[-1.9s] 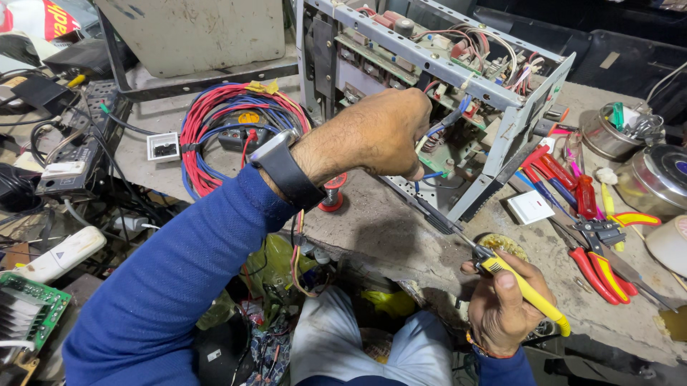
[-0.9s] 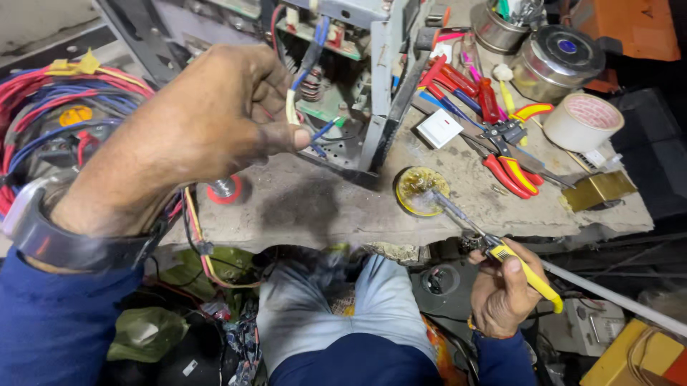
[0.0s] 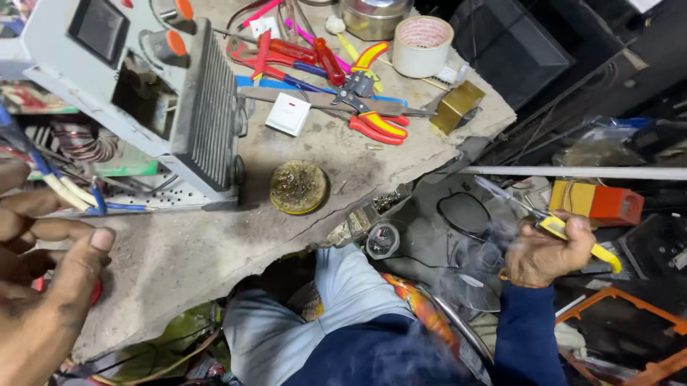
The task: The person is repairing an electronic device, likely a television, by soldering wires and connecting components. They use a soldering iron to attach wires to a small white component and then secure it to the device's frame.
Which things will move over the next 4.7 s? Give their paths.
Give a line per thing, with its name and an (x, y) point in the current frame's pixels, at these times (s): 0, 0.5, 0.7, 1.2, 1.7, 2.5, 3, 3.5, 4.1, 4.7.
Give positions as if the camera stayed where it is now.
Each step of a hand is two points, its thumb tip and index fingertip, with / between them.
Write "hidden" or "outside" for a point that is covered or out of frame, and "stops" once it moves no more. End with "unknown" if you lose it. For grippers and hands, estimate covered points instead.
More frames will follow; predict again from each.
yellow soldering iron: (554, 226) (475, 175) (469, 174) stops
white modular switch: (288, 114) (288, 114) (288, 114) (288, 114) (297, 108) (307, 168) (283, 200) (298, 150) (278, 254) (272, 255)
blue and cream wire leads: (67, 191) (67, 191) (66, 178) (88, 166) (81, 175) (101, 167) stops
left hand: (108, 230)/(54, 182) (139, 216)/(110, 174) (146, 212)/(114, 177) (149, 195)/(124, 167) (134, 210)/(113, 180) (266, 248)/(203, 236) (283, 239)/(196, 172) (110, 225)/(42, 202) (268, 292)/(261, 232) (285, 284)/(252, 237)
right hand: (579, 226)/(565, 220) (483, 169)/(480, 169) (456, 184)/(446, 191) (367, 136)/(377, 124) (285, 136)/(303, 89) (333, 163)/(291, 130) (318, 243)/(291, 138) (313, 187)/(302, 116) (284, 292)/(289, 223) (295, 264)/(285, 239)

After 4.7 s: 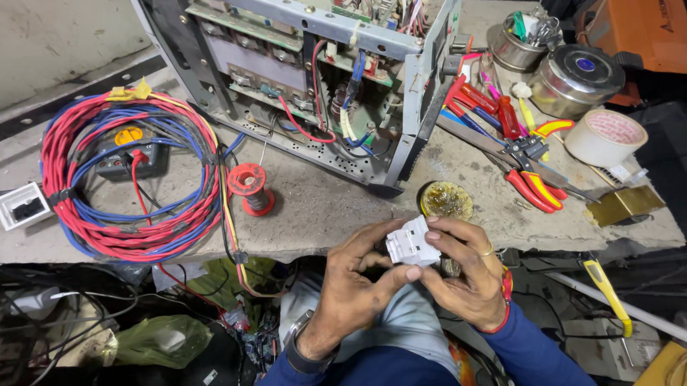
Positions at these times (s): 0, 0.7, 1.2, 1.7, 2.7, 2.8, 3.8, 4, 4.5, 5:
white modular switch: (413, 243) (368, 220) (351, 221) (349, 221) (353, 219) (354, 219) stops
long red-handled screwdriver: (513, 136) (513, 136) (540, 75) (548, 154) (389, 185) (378, 182) (411, 182) (423, 177) (421, 171) (431, 194)
left hand: (417, 271)/(403, 221) (377, 239)/(358, 206) (367, 234)/(340, 203) (365, 234)/(345, 199) (367, 230)/(346, 198) (368, 231)/(348, 199) (371, 230)/(348, 197) stops
right hand: (419, 262)/(433, 235) (501, 177)/(509, 152) (554, 94)/(581, 83) (606, 131)/(579, 130) (444, 164)/(486, 106) (431, 162)/(467, 103) (385, 205)/(387, 181) (397, 197)/(397, 182) (396, 204)/(398, 172) (396, 207)/(397, 177)

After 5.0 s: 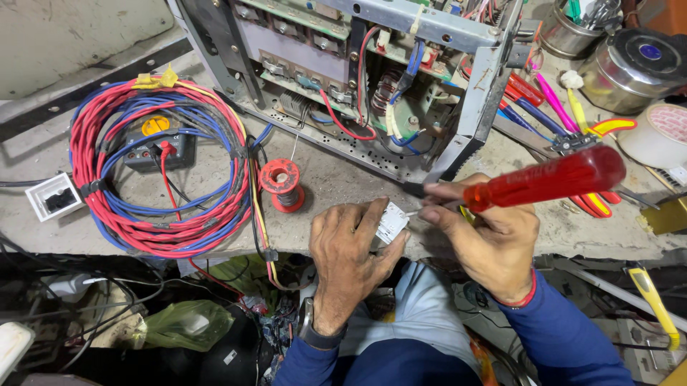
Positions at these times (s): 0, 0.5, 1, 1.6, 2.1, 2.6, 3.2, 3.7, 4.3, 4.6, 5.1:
white modular switch: (391, 222) (392, 223) (382, 219) (382, 219) (382, 219) (382, 219) (388, 219) (439, 241) (452, 225) (451, 234) (459, 225)
long red-handled screwdriver: (476, 197) (481, 185) (571, 178) (559, 190) (584, 249) (557, 147) (542, 143) stops
left hand: (406, 234)/(383, 197) (408, 235)/(385, 198) (374, 253)/(298, 218) (381, 306)/(280, 237) (419, 294)/(327, 233) (391, 244)/(364, 212) (402, 232)/(378, 208) (449, 268)/(418, 224) (437, 247)/(428, 231) (430, 248)/(428, 238) (433, 244)/(430, 229)
right hand: (434, 209)/(436, 178) (436, 210)/(440, 173) (493, 192)/(502, 168) (590, 208)/(577, 199) (583, 201)/(581, 189) (551, 172)/(567, 156) (556, 182)/(576, 168) (426, 255)/(457, 211) (444, 232)/(473, 210) (449, 237)/(468, 225) (441, 244)/(478, 209)

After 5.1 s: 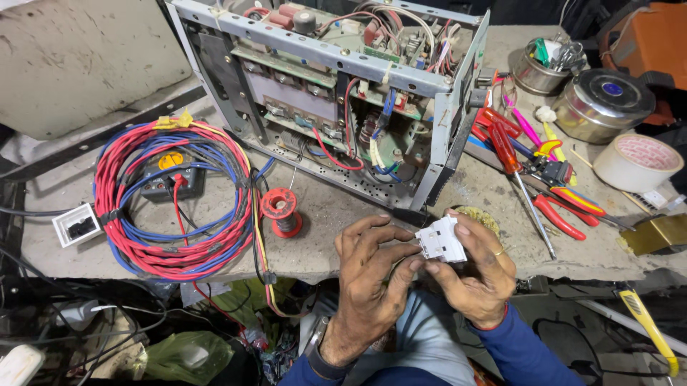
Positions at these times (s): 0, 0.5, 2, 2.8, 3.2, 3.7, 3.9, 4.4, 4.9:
white modular switch: (441, 240) (473, 217) (441, 166) (424, 185) (412, 197) (382, 190) (366, 197) (353, 204) (375, 213)
blue and cream wire leads: (376, 152) (376, 152) (377, 116) (375, 145) (374, 157) (355, 146) (355, 146) (353, 171) (366, 155)
left hand: (418, 258)/(414, 244) (389, 163)/(389, 147) (413, 209)/(408, 200) (413, 191)/(406, 164) (409, 206)/(390, 159) (395, 216)/(322, 165) (374, 219)/(337, 168) (363, 228)/(334, 175) (389, 242)/(361, 188)
right hand: (429, 260)/(460, 226) (458, 239)/(500, 200) (434, 198)/(455, 151) (450, 187)/(432, 166) (439, 195)/(407, 187) (410, 192)/(389, 181) (419, 184)/(409, 156) (362, 171)/(314, 170) (374, 165)/(356, 167)

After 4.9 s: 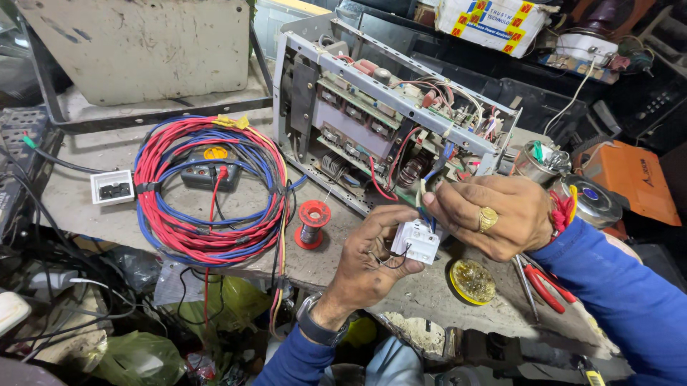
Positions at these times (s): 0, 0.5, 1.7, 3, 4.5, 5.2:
white modular switch: (416, 241) (407, 244) (408, 244) (420, 252) (427, 251) (427, 249)
left hand: (424, 267)/(414, 216) (416, 270)/(415, 223) (413, 273)/(407, 228) (428, 282)/(422, 232) (437, 279)/(427, 234) (435, 276)/(425, 231)
right hand: (439, 198)/(430, 194) (452, 219)/(437, 210) (457, 227)/(437, 205) (464, 263)/(469, 256) (460, 252)/(450, 244) (454, 246)/(446, 240)

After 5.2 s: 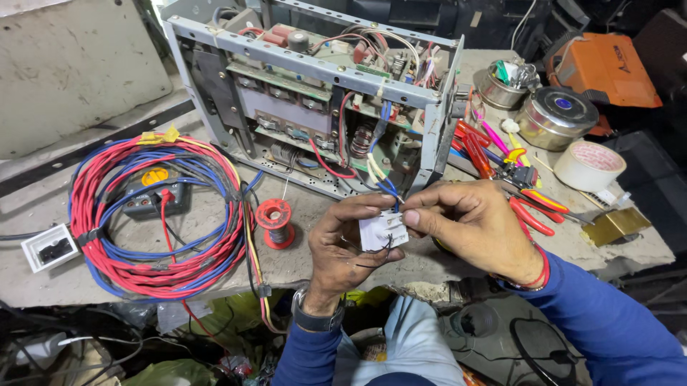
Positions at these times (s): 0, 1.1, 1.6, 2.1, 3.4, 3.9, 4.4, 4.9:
white modular switch: (383, 231) (385, 226) (382, 230) (380, 228) (376, 226) (373, 223) stops
long red-handled screwdriver: (487, 175) (611, 108) (599, 196) (580, 194) (521, 149) (502, 137) (503, 168) (496, 150)
blue and cream wire leads: (376, 168) (361, 166) stops
left hand: (399, 256)/(376, 212) (403, 250)/(374, 208) (402, 256)/(372, 213) (400, 253)/(372, 212) (394, 248)/(366, 205) (388, 248)/(363, 204) stops
right hand: (412, 218)/(404, 212) (575, 160)/(558, 174) (494, 205)/(511, 194) (482, 201)/(498, 193) (422, 191)/(427, 182) (416, 190)/(420, 180) (418, 193)/(424, 183) (420, 194)/(418, 181)

